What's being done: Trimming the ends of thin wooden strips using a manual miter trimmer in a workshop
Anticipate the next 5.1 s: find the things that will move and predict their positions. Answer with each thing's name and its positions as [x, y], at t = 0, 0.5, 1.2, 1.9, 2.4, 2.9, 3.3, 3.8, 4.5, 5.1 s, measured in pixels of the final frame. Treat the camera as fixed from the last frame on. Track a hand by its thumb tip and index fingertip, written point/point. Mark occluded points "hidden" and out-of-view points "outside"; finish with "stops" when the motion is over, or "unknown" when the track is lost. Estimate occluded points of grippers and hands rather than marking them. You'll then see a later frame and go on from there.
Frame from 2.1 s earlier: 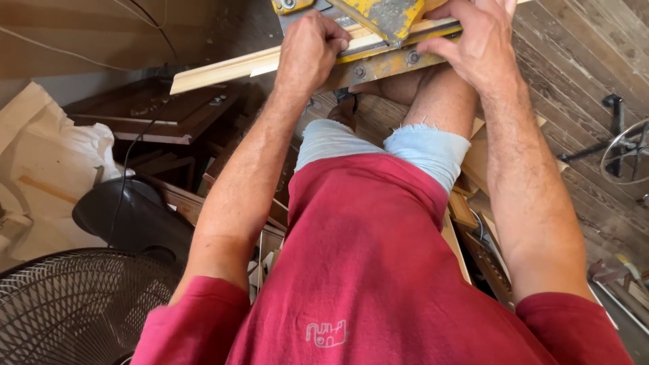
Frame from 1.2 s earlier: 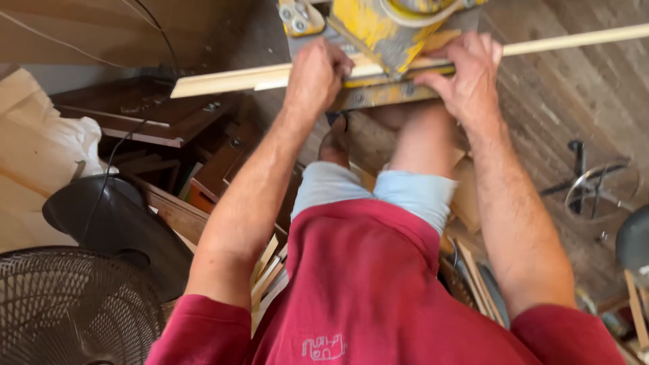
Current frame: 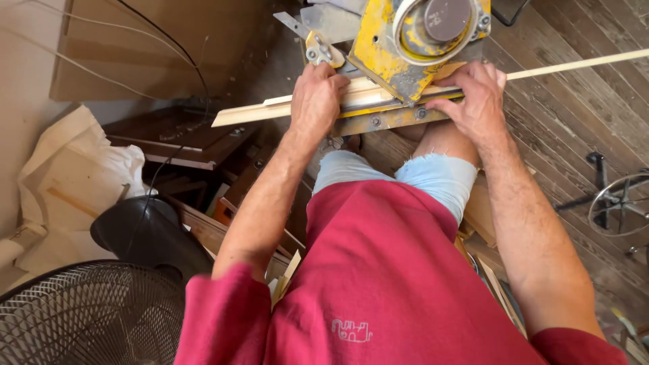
left hand: [342, 81]/[347, 81] [329, 90]/[348, 79] [332, 91]/[339, 92] [326, 92]/[342, 85] [337, 85]/[344, 80] [333, 85]/[344, 78] [336, 86]/[343, 79] [345, 79]/[347, 78] stops

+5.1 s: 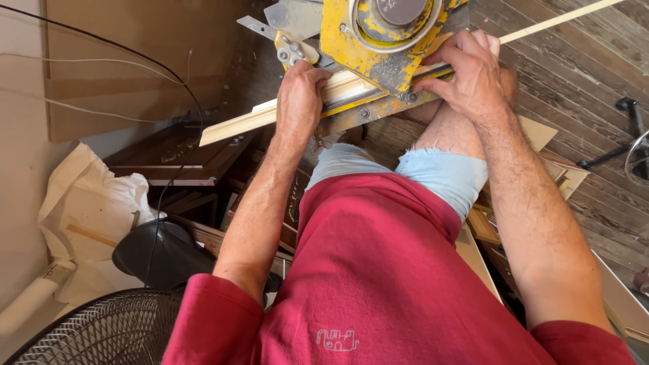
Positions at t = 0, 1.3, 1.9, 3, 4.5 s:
long thin wooden strip: [506, 39] [504, 38] [502, 40] [505, 45] [530, 40]
left hand: [321, 77]/[326, 74] [319, 78]/[327, 76] [315, 78]/[325, 75] [320, 85]/[313, 84] [326, 99]/[330, 95]
right hand: [412, 91]/[428, 63] [413, 92]/[429, 63] [413, 92]/[428, 64] [412, 93]/[429, 66] [424, 79]/[440, 66]

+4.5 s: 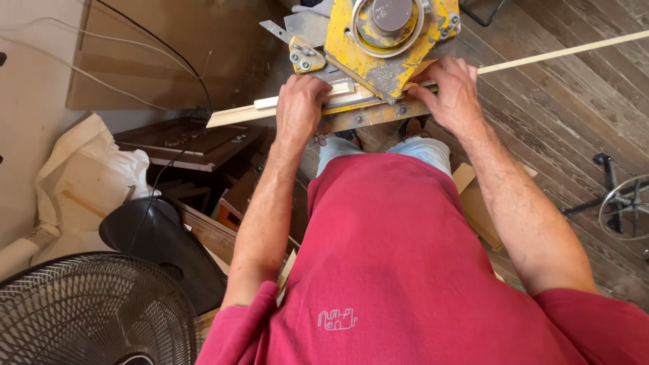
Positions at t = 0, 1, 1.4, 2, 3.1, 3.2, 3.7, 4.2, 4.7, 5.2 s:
long thin wooden strip: [497, 67] outside outside outside outside outside outside [583, 145] [577, 94] [573, 27]
short mitered wooden strip: hidden [483, 131] [621, 68] outside outside stops
small wooden stick: hidden hidden [626, 50] outside outside [597, 2] [528, 82] [417, 171] [398, 179] [462, 93]
left hand: [323, 95]/[327, 92] [489, 125]/[499, 92] outside/[641, 53] outside outside [612, 3]/[605, 13] [542, 94]/[526, 83] [436, 181]/[412, 178] [388, 178]/[401, 172] [452, 92]/[455, 60]
right hand: [409, 91]/[424, 82] [521, 77]/[532, 65] [570, 74]/[570, 74] [589, 92]/[589, 94] [596, 80]/[592, 80] [604, 63]/[601, 64] [559, 90]/[567, 82] [463, 175]/[458, 171] [471, 102]/[468, 88] [458, 54]/[450, 44]

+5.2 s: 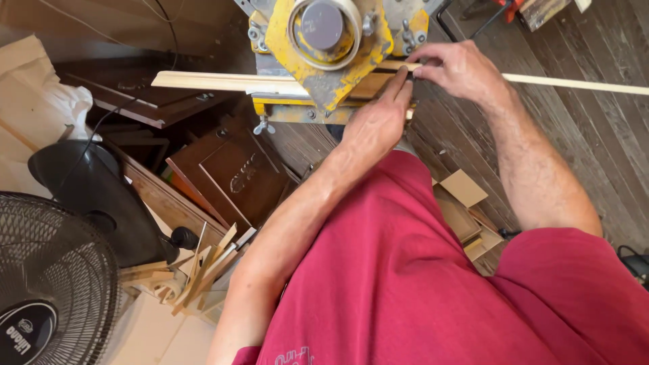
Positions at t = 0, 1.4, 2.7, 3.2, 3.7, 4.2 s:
long thin wooden strip: [519, 78] [554, 75] [575, 74] [580, 73] [595, 75] [596, 75]
small wooden stick: [409, 115] [420, 103] hidden hidden hidden hidden
left hand: [399, 111]/[409, 79] [409, 96]/[403, 76] [399, 99]/[402, 85] stops

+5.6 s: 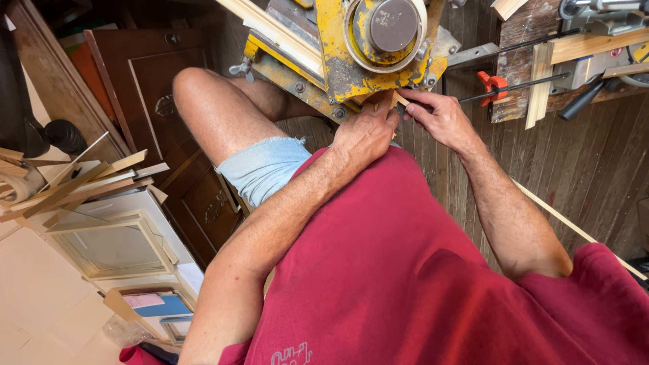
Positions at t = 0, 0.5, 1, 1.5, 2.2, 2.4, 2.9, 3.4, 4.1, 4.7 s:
long thin wooden strip: [527, 193] [528, 193] [526, 193] [519, 188] [505, 178] [508, 182] [510, 177] [447, 211] [427, 150] [421, 145]
small wooden stick: hidden hidden hidden hidden hidden hidden [375, 160] [325, 167] [259, 50] [267, 44]
left hand: [386, 124]/[392, 111] [384, 124]/[391, 111] [385, 123]/[390, 110] [384, 127]/[391, 110] [385, 124]/[391, 112] [391, 124]/[388, 122] [378, 151]/[386, 143] [332, 158]/[337, 149] [263, 39]/[273, 37] [266, 35]/[286, 44]
right hand: [409, 106]/[399, 91] [409, 105]/[398, 91] [409, 105]/[398, 90] [408, 104]/[399, 90] [408, 105]/[398, 92] [404, 106]/[395, 94] [430, 118]/[419, 102] [348, 164]/[340, 153] [367, 117]/[375, 109] [356, 104]/[365, 101]

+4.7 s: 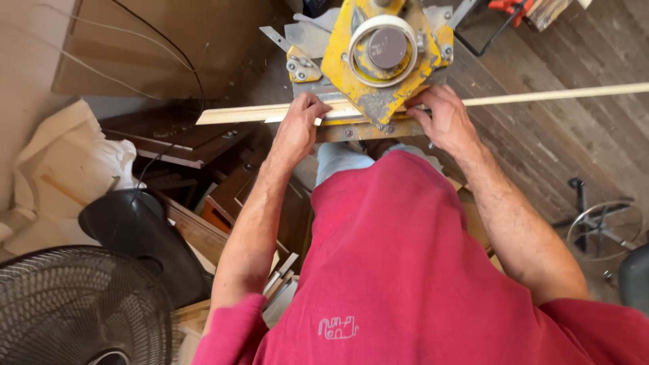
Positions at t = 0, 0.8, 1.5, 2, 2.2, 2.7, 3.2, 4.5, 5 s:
long thin wooden strip: [487, 100] [452, 105] [461, 104] [479, 101] [478, 102] [481, 101] [477, 101] stops
small wooden stick: [317, 122] [320, 119] [380, 149] hidden hidden hidden hidden hidden hidden
right hand: [406, 111]/[411, 104] [320, 146]/[325, 110] [389, 150]/[392, 148] [418, 103]/[411, 102] [403, 112]/[412, 100] [400, 115]/[402, 106] [396, 120]/[401, 104] stops

